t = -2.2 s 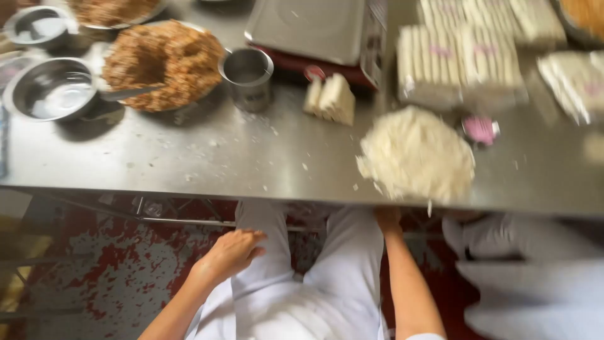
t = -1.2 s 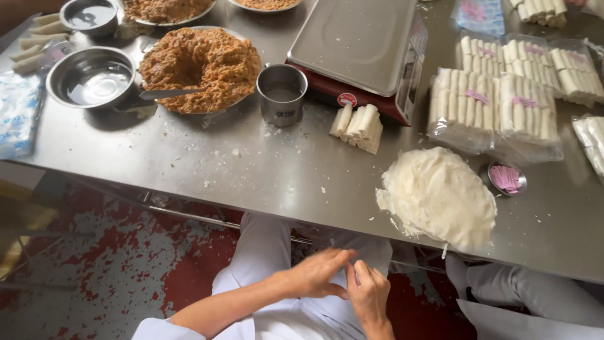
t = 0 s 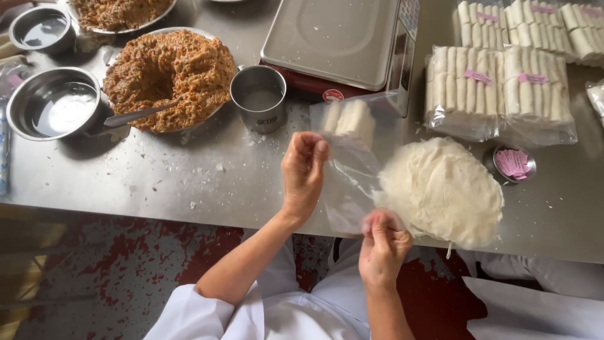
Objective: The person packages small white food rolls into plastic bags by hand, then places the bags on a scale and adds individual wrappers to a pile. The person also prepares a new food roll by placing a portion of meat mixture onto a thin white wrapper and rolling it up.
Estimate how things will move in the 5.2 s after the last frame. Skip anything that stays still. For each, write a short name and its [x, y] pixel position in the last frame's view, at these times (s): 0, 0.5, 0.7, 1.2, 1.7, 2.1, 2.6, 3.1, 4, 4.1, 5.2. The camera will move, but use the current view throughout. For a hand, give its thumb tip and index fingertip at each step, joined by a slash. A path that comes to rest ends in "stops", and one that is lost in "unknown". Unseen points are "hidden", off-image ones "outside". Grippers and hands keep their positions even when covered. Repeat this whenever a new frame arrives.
clear plastic bag: [353, 165] [336, 180] [330, 182] [363, 200] [381, 242] [371, 182] stops
white food roll: hidden hidden hidden hidden hidden [333, 115] [339, 116] [389, 166] [386, 168] [392, 165] [400, 174]
white food roll: hidden hidden hidden hidden hidden hidden hidden [330, 114] [331, 109] [349, 111] [392, 169]
left hand: [327, 145]/[315, 135] [347, 224]/[338, 208] [329, 214]/[326, 213] [339, 228]/[354, 224] [376, 274]/[374, 251] [321, 140]/[319, 139] [340, 120]/[345, 113] [331, 113]/[326, 116] [332, 111]/[326, 103] [347, 119]/[345, 103] [390, 192]/[379, 179]
right hand: [379, 214]/[371, 232] [348, 220]/[363, 225] [344, 218]/[352, 226] [378, 254]/[371, 249] [410, 209]/[407, 178] [344, 259]/[332, 253] [387, 217]/[377, 202] [385, 172]/[390, 150] [390, 168]/[391, 152] [393, 166]/[398, 148] [403, 177]/[405, 160]

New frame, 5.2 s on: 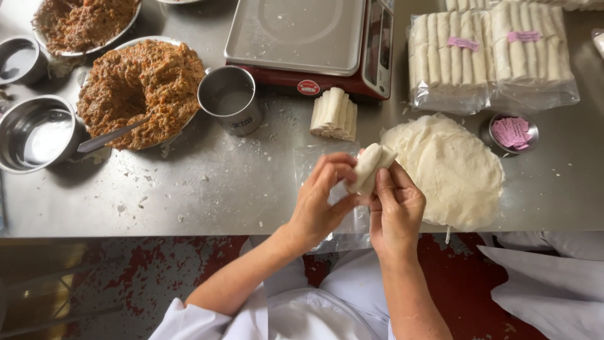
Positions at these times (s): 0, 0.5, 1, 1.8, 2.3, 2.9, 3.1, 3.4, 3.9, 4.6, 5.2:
white food roll: [379, 168] [385, 180] [378, 181] [392, 190] [402, 194] [412, 201] [411, 197] [411, 190] [406, 192] [404, 186] [408, 188]
white food roll: [363, 167] [366, 166] [365, 173] [382, 176] [390, 182] [402, 188] [401, 183] [401, 177] [398, 176] [392, 178] [397, 182]
white food roll: hidden hidden hidden hidden hidden hidden hidden hidden [339, 107] [363, 132] [388, 170]
left hand: [364, 192]/[351, 179] [365, 185]/[361, 163] [374, 193]/[364, 165] [352, 185]/[350, 171] [372, 197]/[383, 194] [393, 229]/[392, 179] [384, 204]/[389, 173] [395, 210]/[401, 178] [388, 193]/[397, 173] [357, 143]/[354, 129] [387, 180]/[382, 173]
right hand: [382, 172]/[384, 153] [389, 179]/[396, 159] [390, 196]/[388, 157] [397, 154]/[375, 146] [406, 162]/[380, 149] [422, 174]/[390, 149] [418, 172]/[389, 148] [417, 168]/[389, 145] [403, 173]/[381, 148] [403, 161]/[379, 144] [393, 164]/[383, 154]

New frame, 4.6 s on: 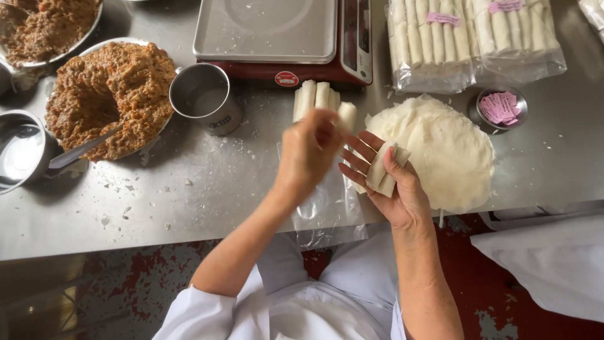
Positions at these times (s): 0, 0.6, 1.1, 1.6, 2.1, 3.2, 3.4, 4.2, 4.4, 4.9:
white food roll: [393, 173] [396, 176] [401, 179] [397, 180] [398, 173] [399, 179] [406, 181] [420, 187] [417, 186] [405, 188]
white food roll: [380, 165] [385, 170] [392, 174] [386, 174] [387, 167] [387, 174] [395, 173] [406, 181] [404, 179] [393, 183]
white food roll: [345, 120] [373, 160] [382, 169] [371, 170] [372, 163] [374, 170] [382, 168] [393, 174] [391, 174] [382, 180]
white food roll: hidden [310, 101] [310, 101] [305, 98] [359, 156] [362, 164] [347, 152] [378, 164] [379, 163] [369, 174]
left hand: [342, 132]/[338, 117] [375, 169]/[369, 162] [368, 179]/[381, 168] [306, 103]/[300, 100] [355, 164]/[356, 150] [363, 171]/[357, 162] [345, 147]/[345, 141] [366, 174]/[370, 154] [364, 180]/[369, 160] [337, 103]/[317, 99]
right hand: [390, 147]/[365, 131] [379, 152]/[368, 142] [368, 164]/[369, 145] [365, 164]/[362, 146] [360, 157]/[368, 147] [350, 180]/[370, 143] [370, 159]/[375, 139] [372, 178]/[380, 158] [367, 175]/[377, 148] [366, 174]/[371, 151]

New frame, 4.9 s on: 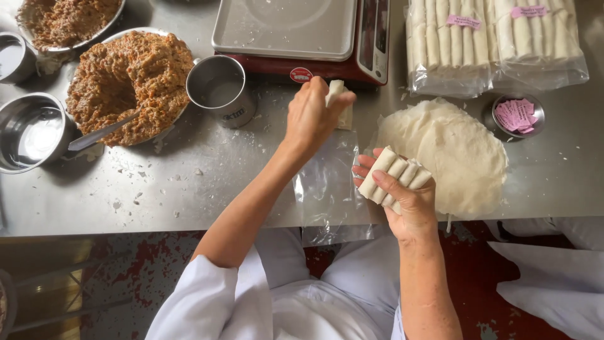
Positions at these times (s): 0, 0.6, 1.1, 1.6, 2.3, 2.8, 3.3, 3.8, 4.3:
white food roll: [412, 189] [412, 172] [410, 174] [412, 174] [411, 179] [415, 177] [395, 197] [366, 218] [382, 179]
white food roll: [400, 183] [401, 168] [402, 169] [401, 170] [400, 174] [404, 171] [386, 193] [379, 190] [371, 187]
white food roll: [389, 179] [389, 164] [393, 165] [391, 167] [388, 172] [391, 166] [376, 190] [370, 192] [362, 194]
white food roll: [377, 172] [379, 157] [384, 160] [381, 161] [378, 168] [378, 161] [367, 188] [357, 198] [345, 209]
white food roll: [334, 94] [369, 146] [373, 150] [374, 149] [368, 160] [366, 157] [359, 183] [350, 194] [341, 207]
white food roll: hidden [317, 102] [317, 102] [317, 102] [313, 96] [353, 151] [350, 175] [339, 196] [328, 218]
left hand: [348, 102]/[328, 97] [365, 158]/[364, 143] [348, 149]/[366, 134] [351, 164]/[372, 161] [311, 102]/[311, 95] [350, 157]/[353, 146] [351, 170]/[348, 140] [365, 199]/[359, 195] [313, 162]/[319, 149]
right hand: [373, 173]/[379, 150] [374, 157]/[385, 142] [376, 153]/[385, 146] [377, 160]/[386, 146] [371, 166]/[380, 145] [359, 169]/[380, 145] [359, 190]/[367, 167] [332, 233]/[343, 194] [342, 221]/[394, 169]

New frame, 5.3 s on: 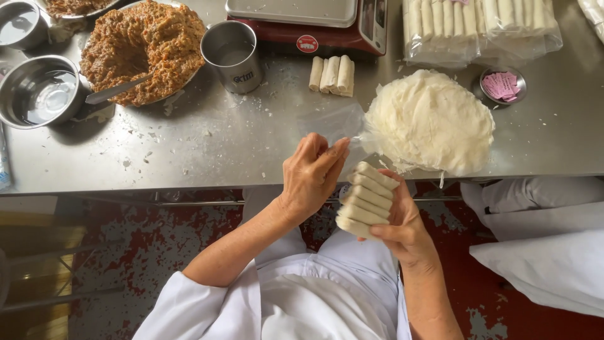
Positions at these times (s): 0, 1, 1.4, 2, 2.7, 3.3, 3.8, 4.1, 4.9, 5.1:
clear plastic bag: [335, 137] [340, 148] [349, 143] [334, 148] [363, 129] [329, 118] [332, 130] [332, 127] stops
white food roll: [377, 176] [400, 179] [401, 178] [380, 169] [401, 154] [353, 129] [356, 148] [359, 148] hidden hidden
white food roll: [373, 186] [391, 183] [392, 183] [391, 171] [389, 158] [344, 128] [346, 148] hidden hidden hidden
white food roll: [370, 196] [383, 188] [383, 188] [382, 176] [380, 161] [335, 129] [337, 148] hidden hidden hidden
white food roll: [366, 207] [374, 191] hidden hidden [370, 164] [326, 129] [328, 146] hidden hidden hidden
white food roll: [362, 217] [365, 193] hidden hidden [359, 167] [317, 129] [319, 144] [320, 139] [323, 127] [324, 123]
white food roll: [357, 228] [355, 190] hidden hidden [349, 168] [307, 130] [308, 141] [309, 136] [310, 124] [311, 120]
left hand: [342, 152]/[347, 146] [358, 201]/[369, 198] [359, 180]/[370, 180] [370, 189]/[378, 184] [379, 207]/[386, 203] [318, 167]/[325, 161] [332, 172]/[331, 155] [358, 165]/[351, 137] [306, 179]/[314, 133] [308, 179]/[314, 138]
right hand: [372, 231]/[385, 169] [365, 201]/[405, 177] [363, 205]/[406, 178] [357, 211]/[392, 172] [369, 186]/[417, 153] [322, 146]/[371, 128] [342, 192]/[365, 168] [371, 176]/[378, 181] [315, 162]/[343, 133] [312, 147]/[346, 126]

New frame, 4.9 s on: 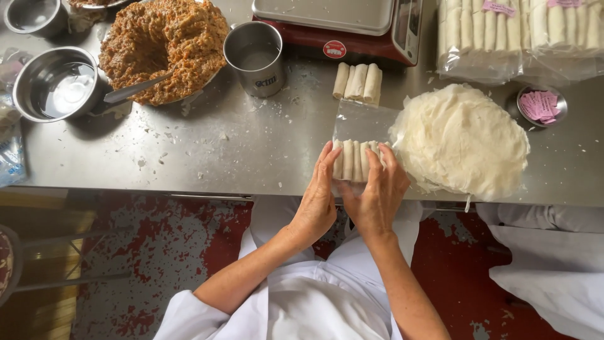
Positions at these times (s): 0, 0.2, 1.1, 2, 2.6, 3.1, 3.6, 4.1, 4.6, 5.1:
clear plastic bag: [362, 146] [361, 142] [362, 151] [364, 152] [359, 160] [361, 154] [361, 154] [362, 142] [343, 209] [339, 260]
white food roll: hidden hidden [381, 164] [380, 169] [380, 173] [382, 166] [382, 157] [386, 140] hidden hidden
white food roll: hidden hidden [371, 162] [370, 167] [369, 171] [370, 163] [370, 154] [375, 139] hidden hidden
white food roll: hidden hidden [362, 161] [360, 167] [358, 170] [360, 161] [360, 152] [365, 138] hidden hidden
white food roll: hidden hidden [352, 159] [350, 164] [348, 168] [351, 157] [350, 150] [356, 134] hidden hidden
left hand: [323, 193]/[337, 148] [326, 193]/[337, 153] [356, 217]/[362, 203] [374, 192]/[376, 186] [332, 194]/[338, 187] [353, 180]/[352, 163] [338, 176]/[331, 149] [321, 185]/[333, 164] [317, 231]/[342, 211] [301, 260]/[326, 239]
right hand: [334, 176]/[367, 150] [332, 160]/[371, 142] [373, 187]/[376, 189] [379, 190]/[384, 198] [373, 200]/[384, 204] [377, 199]/[380, 208] [359, 190]/[380, 187] [350, 159]/[378, 145] [385, 225]/[384, 216] [367, 251]/[362, 238]

